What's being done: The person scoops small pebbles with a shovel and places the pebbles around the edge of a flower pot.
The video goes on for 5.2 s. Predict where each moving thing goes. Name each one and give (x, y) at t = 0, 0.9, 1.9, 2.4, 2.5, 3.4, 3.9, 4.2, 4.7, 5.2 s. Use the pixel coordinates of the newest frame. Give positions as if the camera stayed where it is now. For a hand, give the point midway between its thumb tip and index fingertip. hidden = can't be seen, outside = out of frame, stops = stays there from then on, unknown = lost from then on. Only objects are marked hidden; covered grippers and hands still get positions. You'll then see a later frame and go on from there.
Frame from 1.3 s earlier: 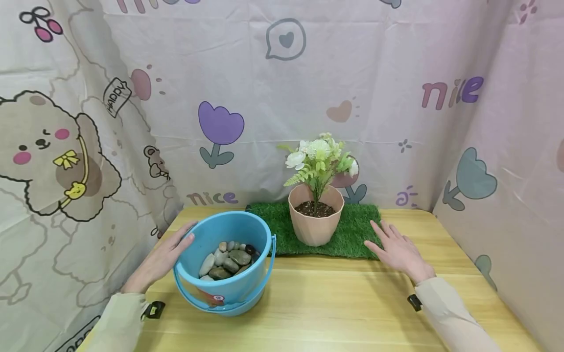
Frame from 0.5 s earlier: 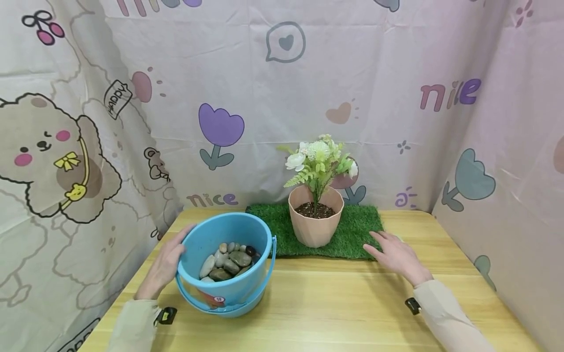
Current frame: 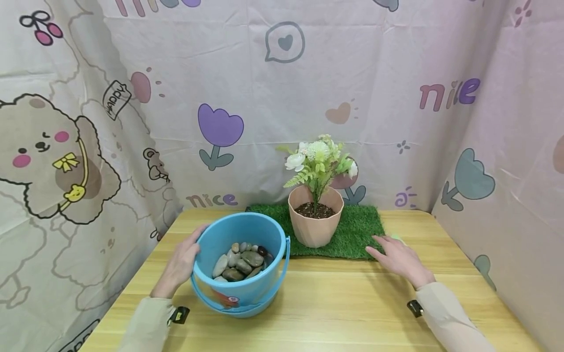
blue plastic bucket of pebbles: (240, 264) (276, 262) (288, 263) stops
green shovel with yellow handle: (398, 242) (398, 242) (406, 264) (394, 245) (386, 241) (337, 220) (323, 227) (316, 226) (314, 230) (309, 237)
left hand: (196, 236) (232, 234) (246, 233) stops
right hand: (366, 243) (389, 247) (411, 279) (398, 256) (389, 253) (345, 232) (331, 235) (321, 236) (320, 239) (315, 244)

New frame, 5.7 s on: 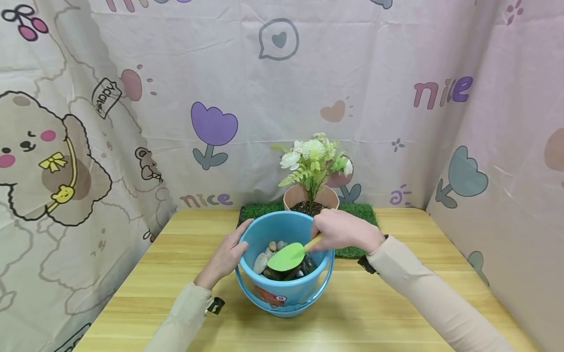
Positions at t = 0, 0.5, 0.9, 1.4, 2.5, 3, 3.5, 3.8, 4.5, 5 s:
green shovel with yellow handle: (302, 250) (294, 253) (288, 252) (288, 253) (292, 240) (293, 239) (296, 238) (299, 237) (311, 229) (318, 214)
large pale oval pebble: (260, 262) (260, 262) (260, 262) (260, 262) (261, 238) (260, 235) (263, 232) (269, 233) (288, 227) (296, 209)
right hand: (313, 251) (302, 252) (292, 251) (294, 254) (297, 245) (297, 245) (302, 245) (306, 243) (315, 231) (323, 218)

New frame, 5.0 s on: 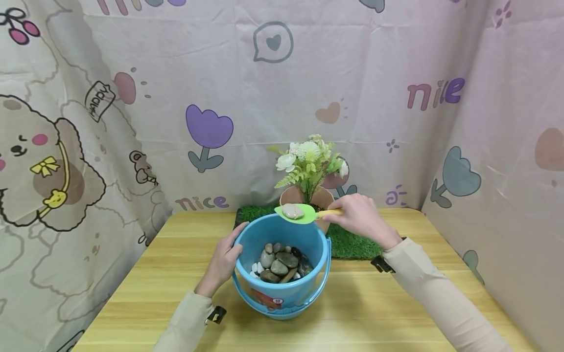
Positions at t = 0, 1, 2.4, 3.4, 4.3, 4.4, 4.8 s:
green shovel with yellow handle: (314, 215) (318, 213) (322, 207) (312, 214) (301, 231) stops
right hand: (319, 220) (324, 217) (328, 212) (320, 222) (307, 238) stops

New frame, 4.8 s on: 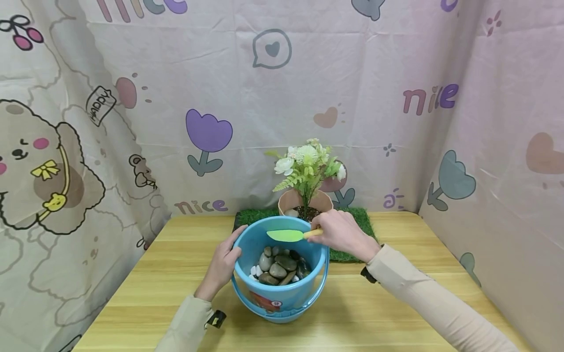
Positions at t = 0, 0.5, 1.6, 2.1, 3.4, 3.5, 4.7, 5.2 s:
green shovel with yellow handle: (302, 236) (299, 247) (290, 250) (292, 250) (293, 240) (293, 239) (294, 237) (306, 231)
pair of small grey and tan pebbles: hidden hidden hidden (277, 250) (263, 235) (263, 235) (269, 234) (283, 227)
right hand: (306, 241) (307, 247) (291, 247) (297, 248) (296, 245) (296, 244) (299, 242) (310, 234)

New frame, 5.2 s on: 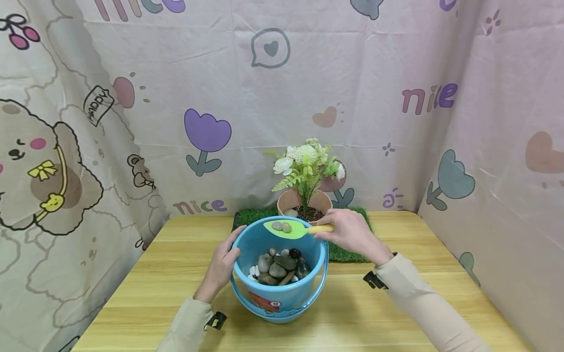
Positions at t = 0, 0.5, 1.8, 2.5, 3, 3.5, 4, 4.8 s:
green shovel with yellow handle: (305, 231) (315, 218) (312, 207) (310, 210) (306, 216) (304, 218) (300, 224) (297, 248)
pair of small grey and tan pebbles: (282, 227) (294, 212) hidden hidden hidden hidden hidden (314, 212)
right hand: (309, 234) (320, 222) (316, 213) (314, 217) (311, 223) (309, 225) (304, 231) (305, 252)

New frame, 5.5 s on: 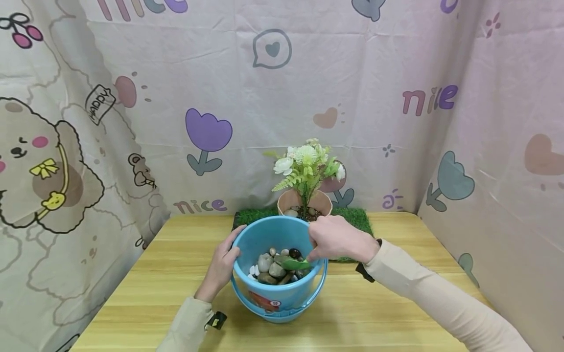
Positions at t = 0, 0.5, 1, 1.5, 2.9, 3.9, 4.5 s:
green shovel with yellow handle: (303, 263) (300, 263) (296, 257) (295, 255) (294, 243) (299, 235) (298, 233)
large olive-brown pebble: (284, 260) (286, 258) (280, 256) (281, 250) (276, 237) (276, 230) (275, 228)
right hand: (310, 259) (304, 258) (301, 257) (301, 258) (303, 249) (302, 235) (303, 237)

